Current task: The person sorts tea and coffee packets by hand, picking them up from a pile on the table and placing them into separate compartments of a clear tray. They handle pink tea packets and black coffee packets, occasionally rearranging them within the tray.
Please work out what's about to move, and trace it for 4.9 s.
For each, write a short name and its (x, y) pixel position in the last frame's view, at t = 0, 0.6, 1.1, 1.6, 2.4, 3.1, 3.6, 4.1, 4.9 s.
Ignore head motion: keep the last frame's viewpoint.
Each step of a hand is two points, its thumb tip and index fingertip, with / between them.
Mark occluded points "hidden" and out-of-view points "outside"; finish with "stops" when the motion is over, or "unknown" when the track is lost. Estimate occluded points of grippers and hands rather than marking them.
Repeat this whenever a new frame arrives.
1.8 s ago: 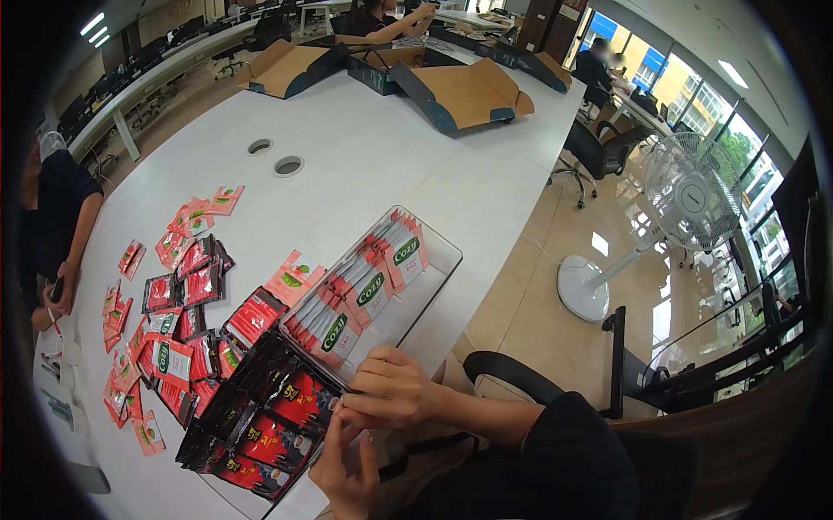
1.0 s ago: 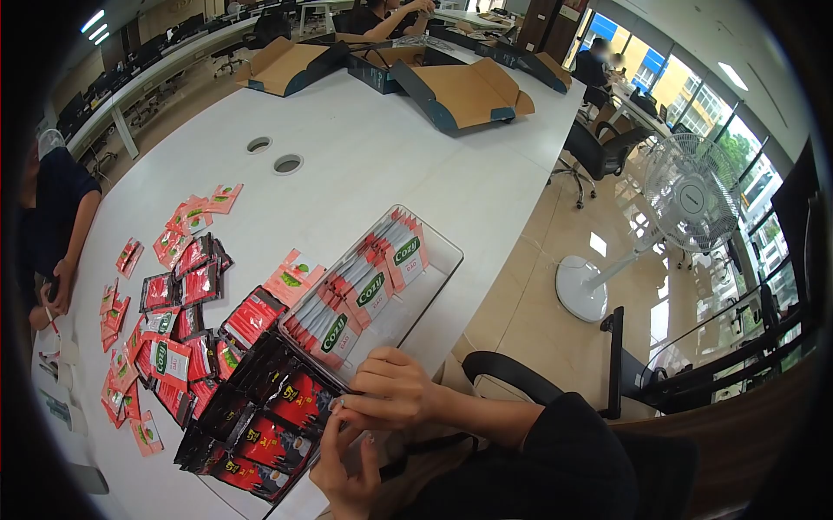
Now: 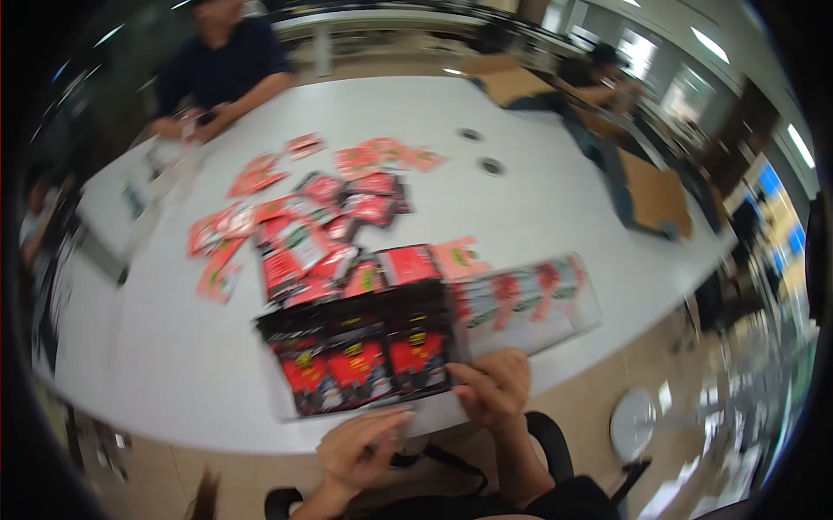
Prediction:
bunch of black and red coffee packets: (371, 208) (371, 208) (371, 208) (371, 208) (371, 208) (371, 208) (383, 206) (395, 191) (246, 152)
left hand: (388, 432)/(387, 409) (328, 433)/(289, 414) (378, 441)/(337, 427) (332, 447)/(327, 439) (338, 451)/(337, 449) (236, 290)/(242, 279) (370, 224)/(393, 179) (390, 205)/(395, 179) (240, 159)/(253, 158)
right hand: (447, 387)/(456, 370) (458, 391)/(456, 388) (364, 469)/(354, 463) (299, 485)/(298, 471) (269, 466)/(273, 461) (436, 416)/(447, 393) (433, 404)/(448, 384) (438, 398)/(446, 381) (448, 398)/(455, 387)

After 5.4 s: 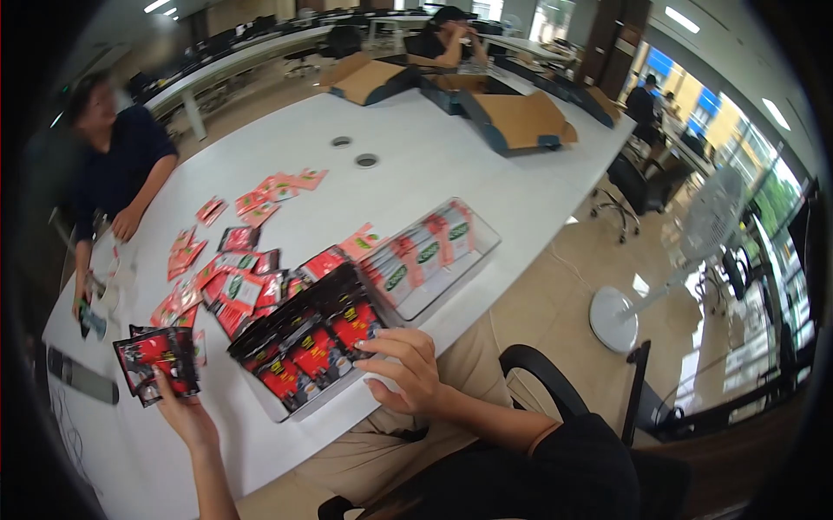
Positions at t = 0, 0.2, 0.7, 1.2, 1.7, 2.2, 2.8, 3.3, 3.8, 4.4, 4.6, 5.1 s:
bunch of black and red coffee packets: (156, 363) (220, 440) (270, 453) (295, 436) (226, 427) (229, 432) (236, 425) (235, 424) (232, 423) hidden hidden outside
black and red coffee packet: hidden hidden (290, 422) (310, 399) (358, 329) (357, 321) (356, 313) (359, 323) stops
left hand: (154, 375)/(157, 358) (218, 451)/(196, 422) (280, 454)/(257, 427) (308, 438)/(278, 409) (223, 438)/(218, 429) (227, 439)/(222, 428) (230, 428)/(232, 420) stops
right hand: (365, 378)/(360, 361) (293, 459)/(269, 397) (287, 428)/(270, 401) (293, 395)/(287, 370) (354, 311)/(334, 302) (338, 380)/(364, 349) (343, 381)/(363, 347) (343, 392)/(350, 357) (362, 315)/(353, 285) unknown

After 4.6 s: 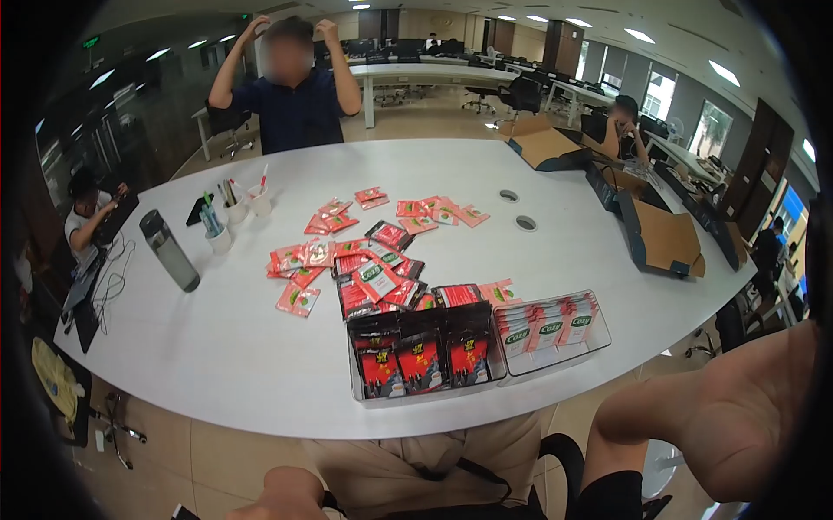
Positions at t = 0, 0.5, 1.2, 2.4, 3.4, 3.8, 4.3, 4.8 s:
bunch of black and red coffee packets: (182, 513) (253, 466) (339, 386) (309, 349) (327, 350) (387, 379) (380, 368) (382, 361)
black and red coffee packet: hidden hidden (390, 387) (416, 373) (424, 361) stops

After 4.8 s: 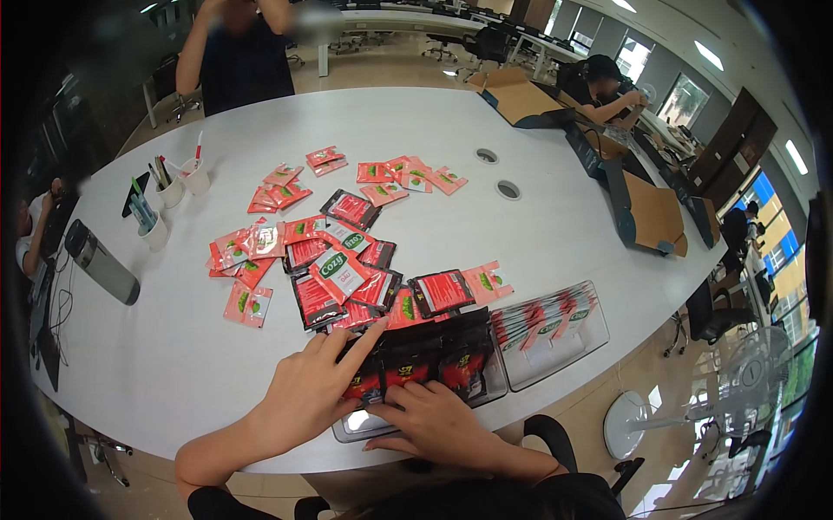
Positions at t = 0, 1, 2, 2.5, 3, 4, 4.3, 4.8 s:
bunch of pink Cozy tea packets: (338, 273) (338, 273) (346, 274) (327, 233) (346, 228) (304, 231) (305, 227) (285, 203)
left hand: (353, 405)/(380, 323) (365, 394)/(371, 313) (347, 291)/(346, 251) (323, 247)/(336, 217) (349, 243)/(352, 228) (289, 241)/(316, 219) (293, 230)/(310, 215) (270, 223)/(284, 189)
right hand: (375, 447)/(375, 407) (409, 413)/(436, 401) (416, 401)/(439, 398) (415, 399)/(436, 398) (414, 395)/(436, 396) (418, 400)/(445, 398) stops

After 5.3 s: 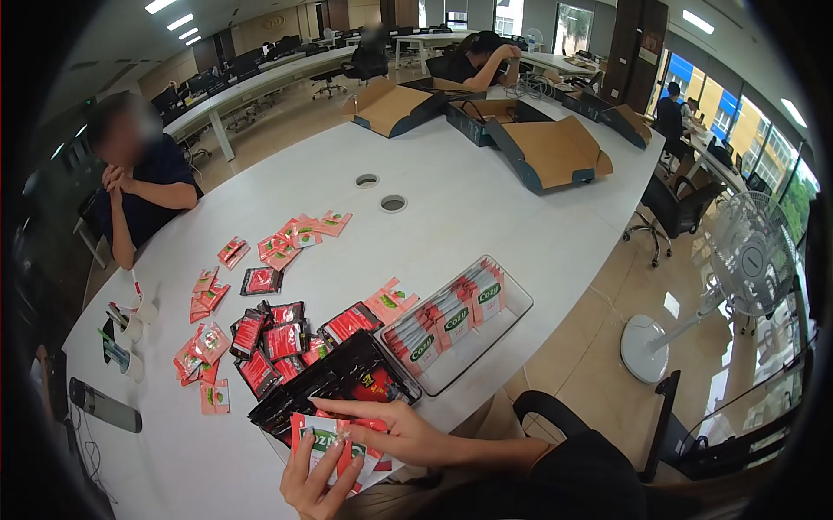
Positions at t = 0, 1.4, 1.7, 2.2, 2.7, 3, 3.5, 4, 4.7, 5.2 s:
bunch of pink Cozy tea packets: (328, 448) (354, 435) (360, 430) (360, 425) (364, 423) (365, 422) (366, 418) (371, 414) (395, 451) (372, 436)
pink Cozy tea packet: (371, 429) (476, 299) (476, 300) (493, 284) (450, 332) (425, 364) (423, 352) stops
pink Cozy tea packet: hidden (398, 434) (399, 426) (400, 424) (403, 423) (402, 423) (404, 419) (394, 405) (486, 299) (461, 329)
left hand: (356, 464)/(356, 455) (387, 444)/(396, 440) (385, 436)/(398, 435) (388, 435)/(400, 433) (389, 436)/(399, 433) (390, 436)/(401, 433) (393, 435)/(401, 430) (396, 432)/(402, 422) (394, 445)/(389, 444) (386, 444)/(369, 433)
right hand: (345, 433)/(320, 401) (476, 307)/(475, 290) (483, 305)/(483, 281) (512, 310)/(499, 296) (461, 338)/(451, 318) (431, 349)/(422, 337) (426, 392)/(425, 372) (413, 423)/(384, 368) (506, 299)/(512, 270) (470, 340)/(459, 333)

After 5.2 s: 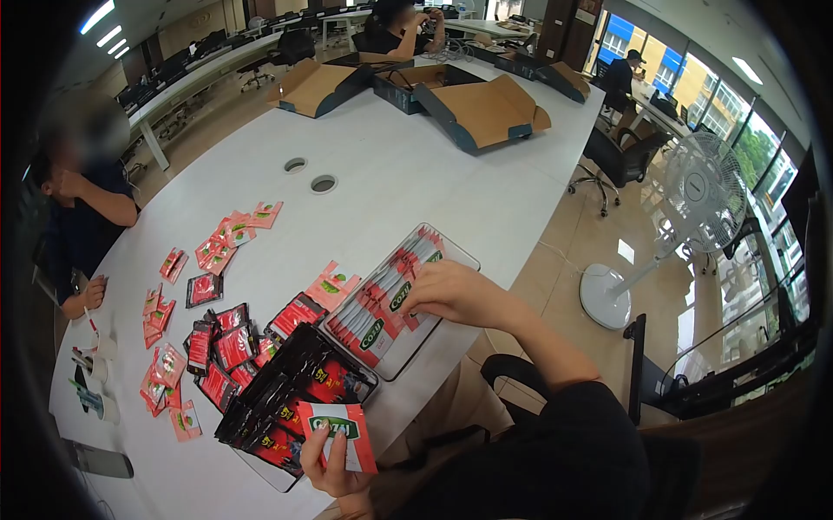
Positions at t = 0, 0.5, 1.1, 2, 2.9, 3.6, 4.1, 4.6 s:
bunch of pink Cozy tea packets: (337, 435) (334, 428) (329, 424) (363, 412) (429, 262) (433, 279) (420, 272) (420, 272)
left hand: (354, 441)/(333, 432) (354, 441)/(331, 427) (356, 458)/(335, 426) (367, 429)/(363, 432) outside (407, 392)/(408, 372) (404, 395)/(407, 376) (349, 450)/(339, 438)
right hand: (418, 316)/(405, 311) (430, 314)/(436, 307) (408, 334)/(414, 322) (371, 397)/(367, 380) (444, 253)/(437, 243) (437, 340)/(430, 321) (429, 320)/(429, 299) (368, 386)/(368, 372)

